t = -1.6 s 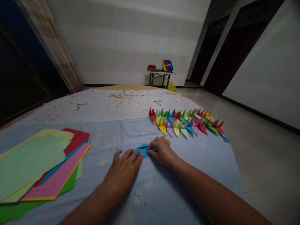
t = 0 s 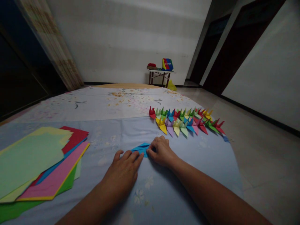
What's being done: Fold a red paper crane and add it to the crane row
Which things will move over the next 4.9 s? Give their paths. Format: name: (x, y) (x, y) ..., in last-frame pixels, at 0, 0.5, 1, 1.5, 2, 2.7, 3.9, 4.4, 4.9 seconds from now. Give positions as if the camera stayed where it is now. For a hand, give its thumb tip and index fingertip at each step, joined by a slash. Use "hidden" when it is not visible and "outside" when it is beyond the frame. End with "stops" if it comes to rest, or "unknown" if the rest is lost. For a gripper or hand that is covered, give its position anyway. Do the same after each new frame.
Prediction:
left hand: (136, 167)/(145, 156) (136, 166)/(145, 155) (135, 164)/(145, 156) (133, 162)/(141, 160) (141, 157)/(145, 152) (139, 151)/(139, 148) (142, 162)/(143, 162) (141, 160)/(143, 161) (142, 157)/(141, 160)
right hand: (148, 149)/(150, 152) (154, 148)/(154, 147) (150, 151)/(153, 150) (155, 150)/(157, 149) (153, 146)/(155, 140) (152, 150)/(152, 143) (148, 163)/(145, 159) (147, 161)/(146, 158) (145, 156)/(148, 155)

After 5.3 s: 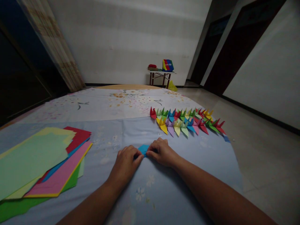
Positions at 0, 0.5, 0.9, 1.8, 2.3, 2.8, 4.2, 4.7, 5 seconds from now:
left hand: (143, 156)/(141, 159) (142, 159)/(144, 158) (140, 164)/(145, 160) (140, 163)/(145, 159) (138, 155)/(141, 151) (145, 164)/(145, 149) (140, 160)/(144, 159) (141, 163)/(141, 165) (141, 163)/(142, 165)
right hand: (147, 154)/(149, 155) (147, 155)/(149, 153) (147, 154)/(149, 153) (153, 151)/(151, 148) (148, 163)/(144, 150) (152, 151)/(148, 148) (151, 159)/(145, 157) (151, 160)/(147, 159) (148, 163)/(146, 160)

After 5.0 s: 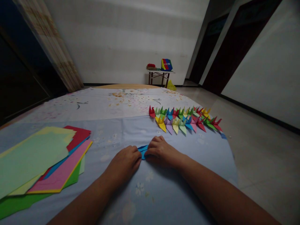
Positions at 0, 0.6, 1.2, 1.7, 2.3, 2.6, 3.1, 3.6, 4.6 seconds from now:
blue folded origami paper: (142, 151) (143, 150) (142, 150) (141, 151) (142, 150) (143, 150) (143, 151) (141, 151) (138, 137)
left hand: (141, 159)/(141, 162) (140, 156)/(139, 160) (138, 160)/(140, 162) (136, 165)/(144, 160) (137, 164)/(142, 163) (137, 163)/(142, 163) (138, 162)/(141, 164) (132, 152)/(134, 151) (137, 142)/(135, 142)
right hand: (147, 160)/(145, 157) (146, 155)/(149, 155) (146, 154)/(149, 154) (146, 152)/(149, 155) (146, 154)/(149, 152) (150, 152)/(151, 150) (147, 152)/(150, 149) (148, 153)/(151, 149) (145, 142)/(146, 140)

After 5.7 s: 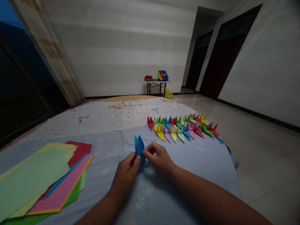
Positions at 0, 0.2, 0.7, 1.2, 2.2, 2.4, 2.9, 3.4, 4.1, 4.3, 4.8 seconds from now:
blue folded origami paper: (140, 153) (140, 152) (141, 150) (140, 149) (141, 150) (142, 149) (143, 151) (142, 150) (140, 156) (141, 158) (143, 163)
left hand: (141, 158)/(144, 158) (141, 156)/(140, 152) (140, 155)/(140, 153) (141, 157)/(143, 153) (144, 159)/(141, 153) (142, 157)/(142, 153) (141, 155)/(138, 149) (140, 155)/(139, 151) (139, 153)/(138, 151) (140, 153)/(139, 152) (142, 161)/(139, 154)
right hand: (144, 152)/(147, 154) (144, 153)/(146, 154) (143, 153)/(146, 153) (142, 154)/(142, 152) (144, 153)/(143, 153) (145, 151)/(144, 152) (146, 150)/(145, 151) (145, 150)/(145, 152) (143, 154)/(145, 156) (143, 154)/(145, 156) (146, 160)/(146, 162)

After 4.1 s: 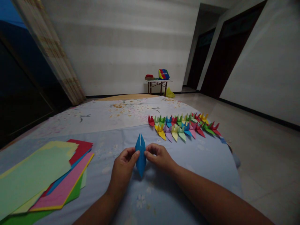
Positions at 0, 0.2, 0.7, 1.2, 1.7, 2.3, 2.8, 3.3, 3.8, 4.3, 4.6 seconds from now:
blue folded origami paper: (141, 154) (141, 156) (143, 162) (145, 164) stops
left hand: (140, 152)/(138, 150) (141, 152)/(140, 150) (142, 159)/(139, 153) (141, 167)/(145, 159) (141, 168)/(145, 159) (141, 167)/(145, 158) (140, 169)/(146, 161) (140, 169)/(146, 159) (140, 168)/(146, 158) (140, 169)/(146, 158) (143, 167)/(146, 158)
right hand: (144, 153)/(146, 155) (144, 153)/(146, 154) (147, 159)/(147, 161) (146, 160)/(144, 154) (145, 159)/(143, 155) (146, 160)/(142, 154) (146, 161)/(141, 154) (145, 159)/(142, 151) (142, 147)/(144, 150) stops

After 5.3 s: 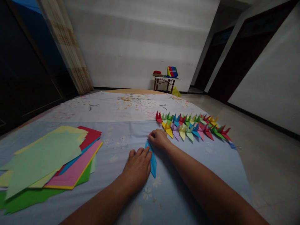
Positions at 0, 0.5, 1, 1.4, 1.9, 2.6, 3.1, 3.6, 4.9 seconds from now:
right hand: (149, 137)/(150, 138) (150, 142)/(151, 142) (149, 150)/(147, 148) (148, 149)/(144, 145) (149, 147)/(146, 140) (150, 151)/(146, 144) (155, 142)/(154, 142) (154, 158)/(157, 160) (151, 161)/(152, 153)

